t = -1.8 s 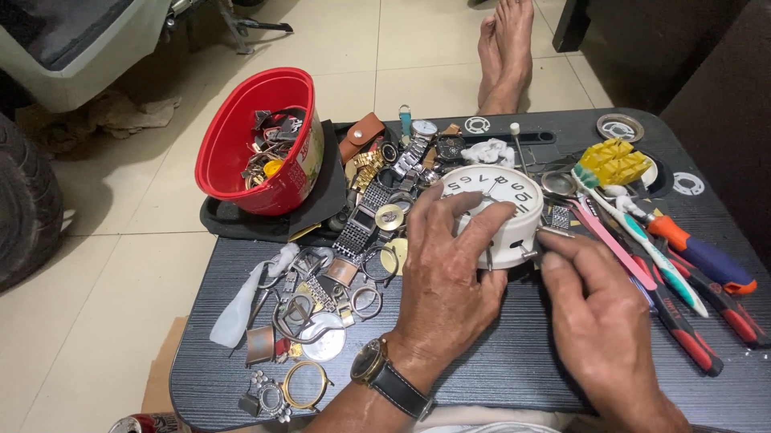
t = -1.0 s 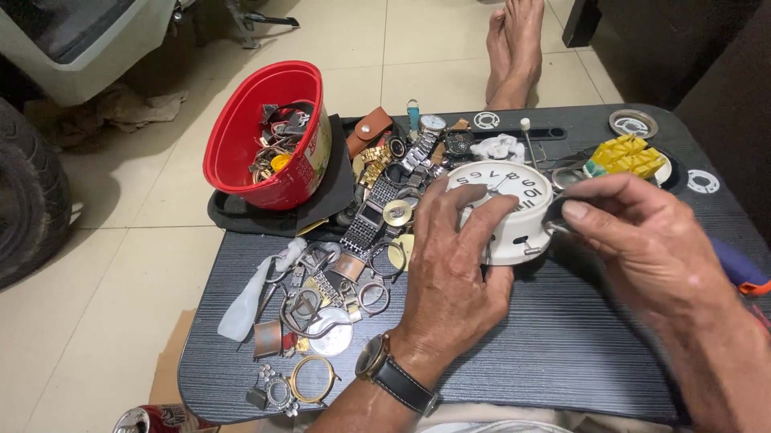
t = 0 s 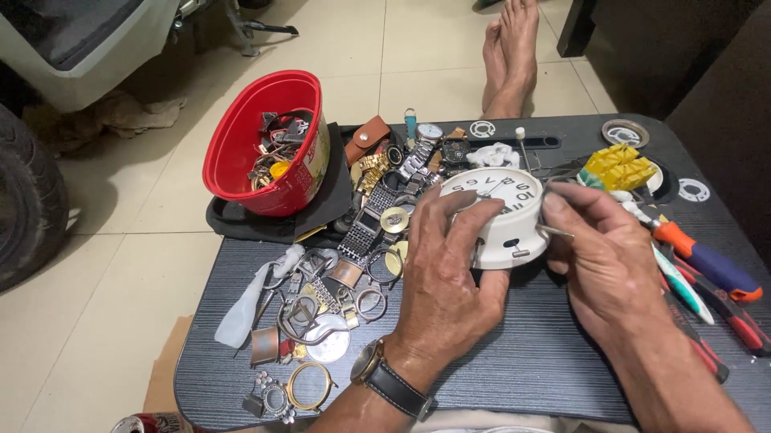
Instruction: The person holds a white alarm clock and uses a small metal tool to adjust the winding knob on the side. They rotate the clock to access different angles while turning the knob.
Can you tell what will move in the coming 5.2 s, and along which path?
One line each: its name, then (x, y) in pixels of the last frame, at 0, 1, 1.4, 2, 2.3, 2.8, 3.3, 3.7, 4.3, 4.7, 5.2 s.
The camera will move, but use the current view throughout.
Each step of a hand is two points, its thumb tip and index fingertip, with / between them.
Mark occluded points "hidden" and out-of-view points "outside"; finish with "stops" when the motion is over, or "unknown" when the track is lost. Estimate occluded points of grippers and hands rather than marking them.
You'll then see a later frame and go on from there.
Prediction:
small dark gray sandpaper piece: (554, 229) (574, 217) (561, 235) (575, 232) (572, 240) (565, 248) (542, 248) (554, 237) (545, 251) (546, 247) (569, 243)
left hand: (490, 264)/(500, 204) (485, 264)/(482, 173) (483, 265)/(511, 199) (486, 260)/(497, 199) (491, 260)/(497, 201) (490, 260)/(495, 198) (489, 263)/(505, 204) stops
right hand: (555, 203)/(549, 191) (566, 223)/(551, 210) (548, 243)/(548, 220) (552, 246)/(596, 207) (561, 248)/(574, 233) (578, 242)/(579, 233) (550, 245)/(558, 236) (557, 228)/(562, 223) (557, 254)/(567, 238) (552, 252)/(562, 234) (583, 245)/(590, 235)

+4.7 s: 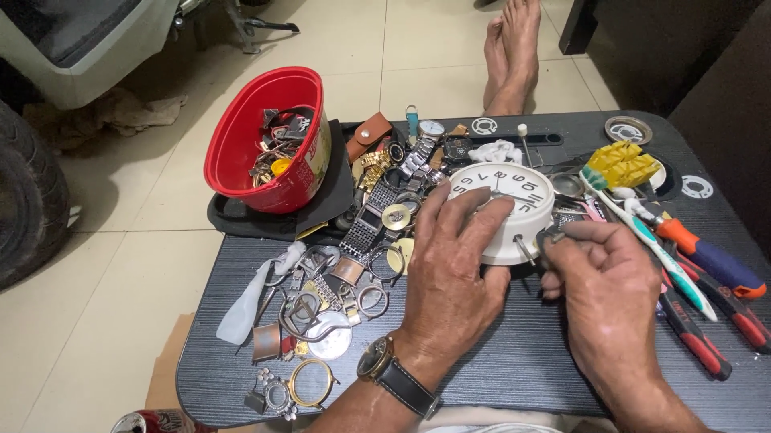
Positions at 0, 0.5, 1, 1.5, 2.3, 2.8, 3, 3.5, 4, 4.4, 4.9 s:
small dark gray sandpaper piece: (548, 243) (571, 239) (576, 227) (552, 246) (544, 248) (543, 247) (545, 246) (534, 262) (531, 245) (535, 246) (595, 215)
right hand: (553, 248)/(563, 230) (585, 240)/(592, 230) (587, 230)/(587, 226) (561, 238)/(568, 229) (548, 249)/(557, 238) (544, 253)/(566, 233) (553, 249)/(573, 232) (541, 268)/(568, 231) (535, 245)/(558, 216) (541, 249)/(556, 225) (599, 223)/(625, 208)

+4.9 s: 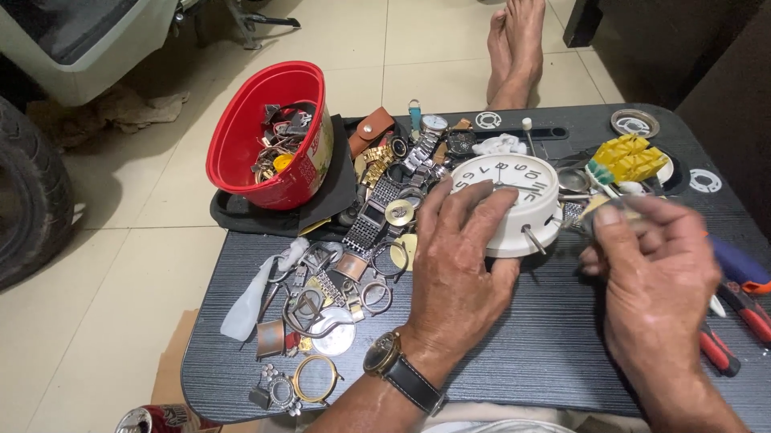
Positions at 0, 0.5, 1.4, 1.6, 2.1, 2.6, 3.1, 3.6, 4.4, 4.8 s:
small dark gray sandpaper piece: (602, 209) (563, 199) (564, 192) (565, 190) (561, 195) (557, 199) (564, 176) (550, 199) (547, 237) (539, 242)
left hand: (500, 255)/(514, 195) (502, 255)/(515, 195) (499, 255)/(516, 196) (500, 255)/(515, 193) (501, 256)/(519, 198) (502, 254)/(517, 197) (508, 247)/(490, 177) (513, 251)/(509, 184) (497, 257)/(516, 192) (498, 257)/(513, 193)
right hand: (606, 217)/(632, 202) (559, 214)/(578, 195) (562, 198)/(569, 187) (559, 196)/(573, 183) (568, 175)/(567, 165) (565, 208)/(575, 193) (577, 192)/(570, 171) (538, 213)/(557, 183) (553, 241)/(577, 227) (545, 237)/(557, 246)

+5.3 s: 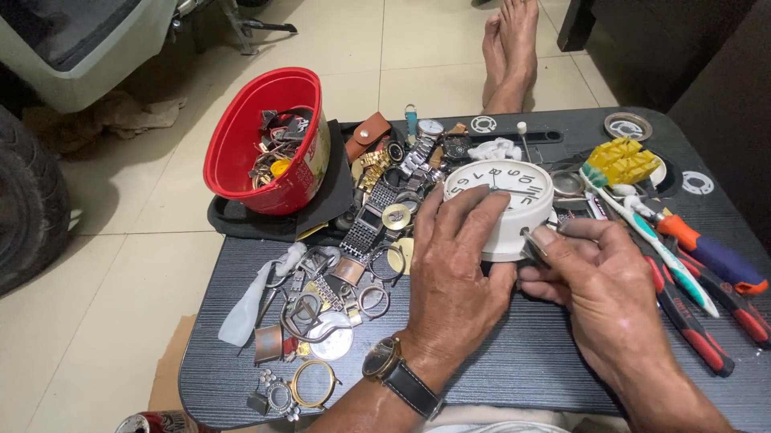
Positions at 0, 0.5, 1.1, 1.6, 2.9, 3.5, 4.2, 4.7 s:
white alarm clock: (501, 208) (521, 203) (519, 207) (522, 215) (507, 225) (505, 226) (511, 223) (512, 220)
small dark gray sandpaper piece: (537, 245) (574, 238) (583, 235) (595, 228) (577, 239) (581, 235) (586, 230) hidden
left hand: (498, 259)/(508, 197) (550, 278)/(519, 177) (518, 232)/(469, 183) (547, 249)/(485, 194) (552, 255)/(479, 183) (554, 258)/(479, 188) (564, 263)/(484, 180) (544, 255)/(478, 177)
right hand: (547, 238)/(561, 227) (581, 212)/(559, 201) (589, 214)/(555, 208) (591, 223)/(594, 210) (574, 249)/(577, 253) (576, 245)/(575, 238) (587, 248)/(568, 231) (546, 262)/(574, 231)

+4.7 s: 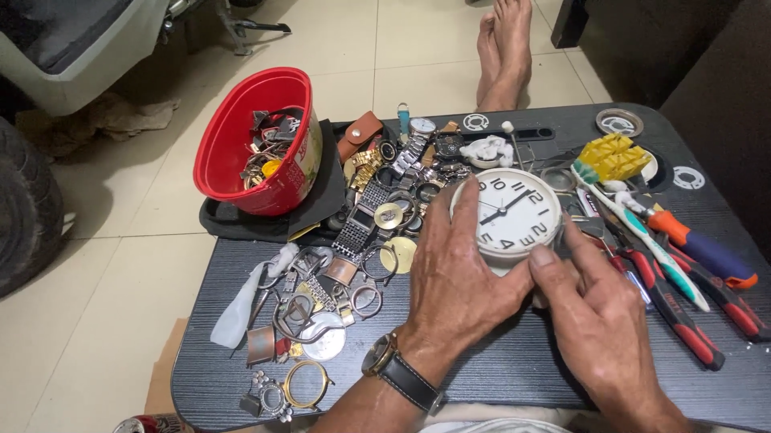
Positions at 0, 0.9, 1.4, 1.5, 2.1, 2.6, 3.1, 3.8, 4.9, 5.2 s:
white alarm clock: (507, 219) (496, 217) (493, 215) (492, 209) (486, 204) (482, 199) (479, 200) stops
small dark gray sandpaper piece: hidden hidden (557, 218) (581, 221) (554, 244) hidden hidden hidden (573, 206) (592, 201)
left hand: (540, 253)/(473, 175) (538, 250)/(466, 180) (535, 248)/(458, 179) (532, 241)/(453, 177) (524, 234)/(443, 177) (518, 230)/(440, 176) (517, 231)/(438, 176) (516, 230)/(437, 177) (512, 224)/(435, 172) (509, 223)/(435, 170)
right hand: (542, 261)/(570, 229) (528, 267)/(564, 221) (555, 246)/(556, 223) (599, 242)/(593, 231) (568, 259)/(589, 283) (544, 239)/(559, 238) (520, 239)/(545, 243) (515, 231)/(551, 245) (556, 182)/(562, 194) (570, 168)/(577, 186)

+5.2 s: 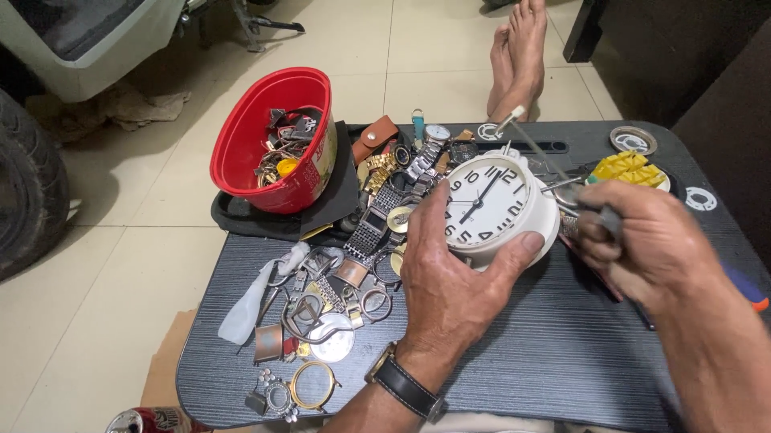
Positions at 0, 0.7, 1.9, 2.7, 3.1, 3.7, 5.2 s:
white alarm clock: (494, 209) (496, 212) (496, 213) (494, 214) (502, 220) (505, 225) (509, 233)
small dark gray sandpaper piece: (608, 220) hidden (642, 255) (598, 249) (573, 247) (586, 245) (568, 247)
small white-tipped hammer: (553, 162) (670, 202) (643, 211) stops
left hand: (528, 239)/(452, 181) (532, 245)/(455, 184) (536, 247)/(458, 185) (531, 248)/(455, 185) (540, 256)/(462, 188) (543, 261)/(466, 194) (548, 268)/(477, 195)
right hand: (587, 186)/(593, 204) (740, 249)/(760, 274) (657, 257)/(660, 234) (535, 245)/(539, 236) (543, 246)/(550, 238) (609, 226)/(591, 252) (547, 283)/(580, 237)

